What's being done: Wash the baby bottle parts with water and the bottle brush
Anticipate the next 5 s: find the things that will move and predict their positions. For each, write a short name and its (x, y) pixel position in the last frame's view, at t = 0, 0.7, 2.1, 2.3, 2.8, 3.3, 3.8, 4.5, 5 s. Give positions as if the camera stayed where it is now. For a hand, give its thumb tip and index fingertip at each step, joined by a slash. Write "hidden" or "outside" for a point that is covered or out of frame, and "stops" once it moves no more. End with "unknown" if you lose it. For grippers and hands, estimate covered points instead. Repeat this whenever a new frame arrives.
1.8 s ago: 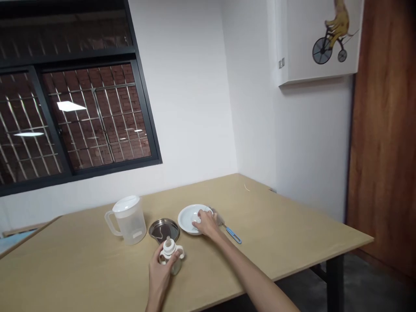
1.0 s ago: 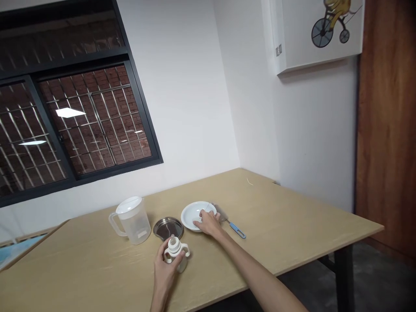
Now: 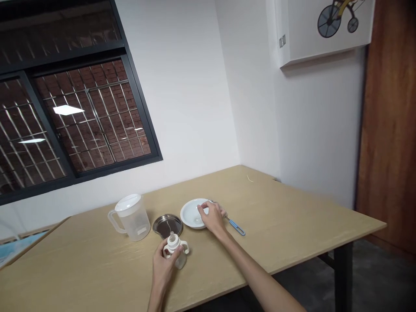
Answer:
baby bottle body with white handles: (177, 253) (185, 251) (190, 239) (191, 237) stops
white bottle collar ring: (173, 242) (182, 237) (187, 227) (188, 223) (189, 217) (193, 218) (194, 221) (194, 219) (197, 211)
clear silicone nipple: (172, 236) (181, 232) (186, 221) (187, 218) (188, 212) (193, 211) (192, 221) stops
left hand: (181, 246)/(175, 238) (188, 246)/(183, 232) (193, 236)/(184, 219) (193, 234)/(185, 218) (199, 238)/(192, 227) (196, 218)/(195, 224) (195, 219)/(194, 233) stops
right hand: (199, 207)/(200, 210) (177, 243)/(185, 235) (185, 231)/(180, 215) (189, 227)/(183, 214) (188, 216)/(186, 212) (190, 216)/(192, 213) (191, 208)/(193, 219) (192, 204)/(192, 217) (197, 199)/(195, 207)

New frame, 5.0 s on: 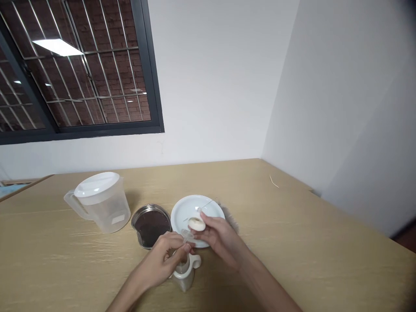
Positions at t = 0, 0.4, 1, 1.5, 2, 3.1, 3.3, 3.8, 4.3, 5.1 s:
white bottle collar ring: (196, 224) (214, 206) (219, 202) (222, 201) (212, 206) (202, 213) (204, 211) (205, 210) (206, 209) (209, 208)
clear silicone nipple: (187, 236) (178, 229) (176, 200) (179, 203) hidden (177, 201) (179, 197) (180, 203) (179, 218) (189, 215)
left hand: (190, 244)/(188, 265) (186, 238)/(193, 242) (184, 207)/(188, 212) (187, 207)/(178, 215) (197, 223)/(190, 199) (177, 206)/(177, 199) (178, 201)/(183, 187) (183, 206)/(184, 199) (180, 222)/(179, 214) (188, 219)/(188, 226)
right hand: (202, 211)/(194, 222) (219, 197)/(211, 202) (224, 195)/(215, 200) (227, 194)/(218, 199) (208, 207)/(208, 199) (202, 218)/(204, 208) (203, 215)/(206, 207) (206, 214)/(209, 206) (207, 213)/(210, 204) (208, 211)/(212, 203)

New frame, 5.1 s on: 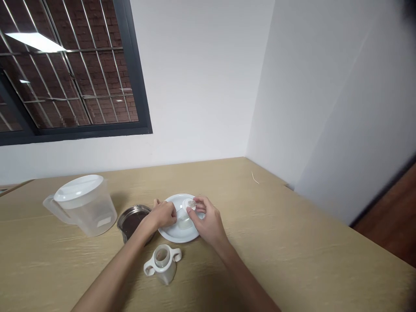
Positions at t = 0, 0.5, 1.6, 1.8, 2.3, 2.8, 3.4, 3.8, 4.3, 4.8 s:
white bottle collar ring: (190, 205) (190, 206) (175, 215) stops
clear silicone nipple: (174, 213) (180, 211) (171, 217) (170, 218) (171, 218) stops
left hand: (173, 218)/(172, 224) (176, 212)/(177, 216) (174, 222)/(175, 211) (174, 222)/(174, 211) (173, 223)/(174, 214) (175, 224)/(175, 217) stops
right hand: (189, 208)/(193, 201) (190, 209)/(193, 201) (182, 222)/(178, 213) (182, 222)/(178, 214) (182, 221)/(178, 212) (181, 225)/(179, 212) (181, 225)/(180, 213) (181, 222)/(185, 207) (179, 222)/(184, 210) (182, 215)/(188, 206)

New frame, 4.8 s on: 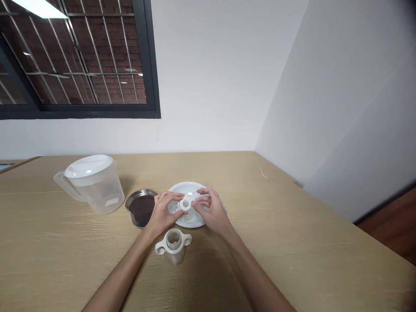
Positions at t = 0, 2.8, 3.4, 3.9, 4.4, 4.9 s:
clear plastic pitcher with white lid: (96, 184) (74, 217) (139, 223) (144, 221) (149, 221) (148, 222)
left hand: (186, 210)/(183, 200) (35, 166)/(13, 194) (140, 185)/(120, 201) (165, 190)/(140, 199) (171, 195)/(143, 202) (166, 190)/(140, 200)
right hand: (193, 201)/(199, 193) (252, 187)/(256, 185) (250, 187)/(252, 185) (249, 186)/(250, 184) (252, 183)/(244, 184) (252, 183)/(244, 186)

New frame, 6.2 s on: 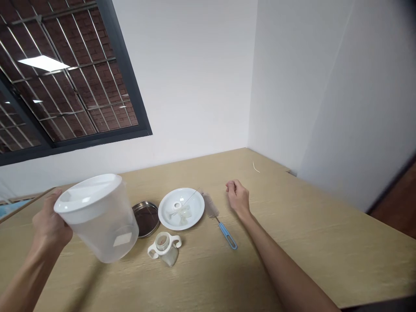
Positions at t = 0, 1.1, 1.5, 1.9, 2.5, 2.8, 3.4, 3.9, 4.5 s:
clear plastic pitcher with white lid: (101, 218) (168, 195) (148, 191) (146, 205) (170, 188) (156, 189) (158, 202) (162, 187) (146, 200)
left hand: (64, 191)/(62, 203) (185, 173)/(173, 179) (166, 171)/(155, 177) (160, 179)/(147, 188) (184, 167)/(172, 174) (170, 167)/(159, 173) (174, 174)/(158, 182) (178, 166)/(169, 166) (166, 172)/(155, 176)
right hand: (230, 182)/(227, 187) (232, 180)/(228, 185) (232, 180)/(228, 185) (230, 180)/(227, 186) (232, 182)/(232, 190) (231, 183)/(235, 191) (227, 182)/(229, 185) (232, 182)/(232, 174) (233, 188)/(249, 172)

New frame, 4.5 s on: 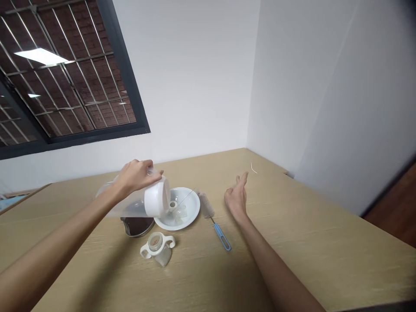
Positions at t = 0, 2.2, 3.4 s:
clear plastic pitcher with white lid: (140, 199) (84, 215) (93, 208)
left hand: (162, 171)/(150, 175) (51, 203)/(49, 212) (26, 208)/(41, 215)
right hand: (229, 189)/(246, 173) (224, 187)/(229, 179) (224, 185)/(230, 177)

